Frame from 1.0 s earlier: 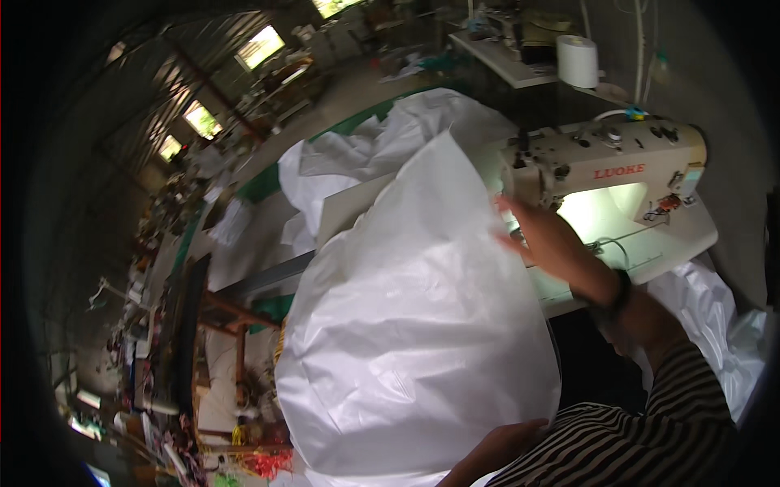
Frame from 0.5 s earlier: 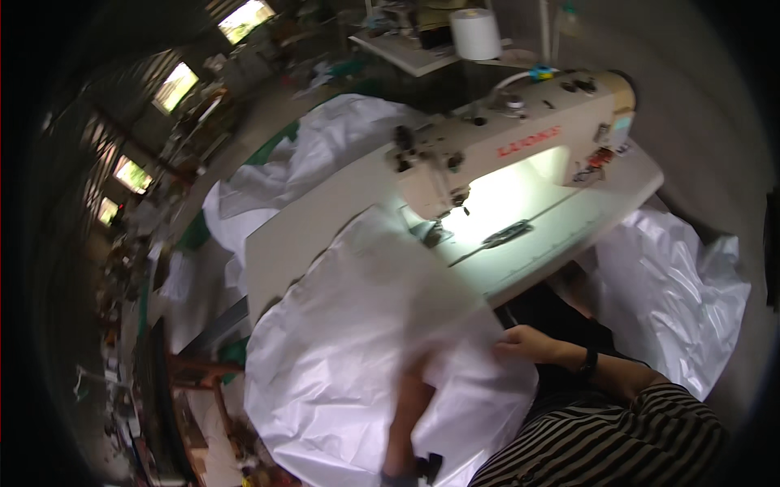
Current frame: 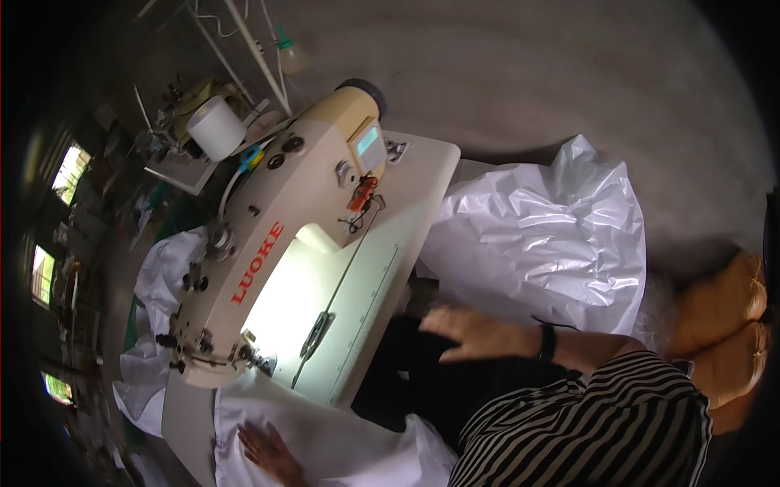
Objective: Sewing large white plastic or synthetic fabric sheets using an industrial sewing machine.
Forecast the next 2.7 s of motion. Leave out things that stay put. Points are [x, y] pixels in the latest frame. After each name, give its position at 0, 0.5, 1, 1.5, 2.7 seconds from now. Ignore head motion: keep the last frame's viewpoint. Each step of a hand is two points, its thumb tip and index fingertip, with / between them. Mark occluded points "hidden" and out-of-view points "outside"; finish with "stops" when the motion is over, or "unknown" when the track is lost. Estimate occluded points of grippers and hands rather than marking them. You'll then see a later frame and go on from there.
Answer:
white plastic fabric sheet: [323, 448] [333, 462] outside outside outside
white plastic fabric sheet: [545, 243] [537, 235] [585, 125] outside outside
left hand: [270, 430]/[245, 424] [262, 453]/[251, 446] [235, 486]/[236, 477] outside [300, 474]/[265, 470]
right hand: [448, 359]/[429, 331] [535, 227]/[535, 225] [654, 169]/[616, 147] outside [342, 435]/[313, 432]

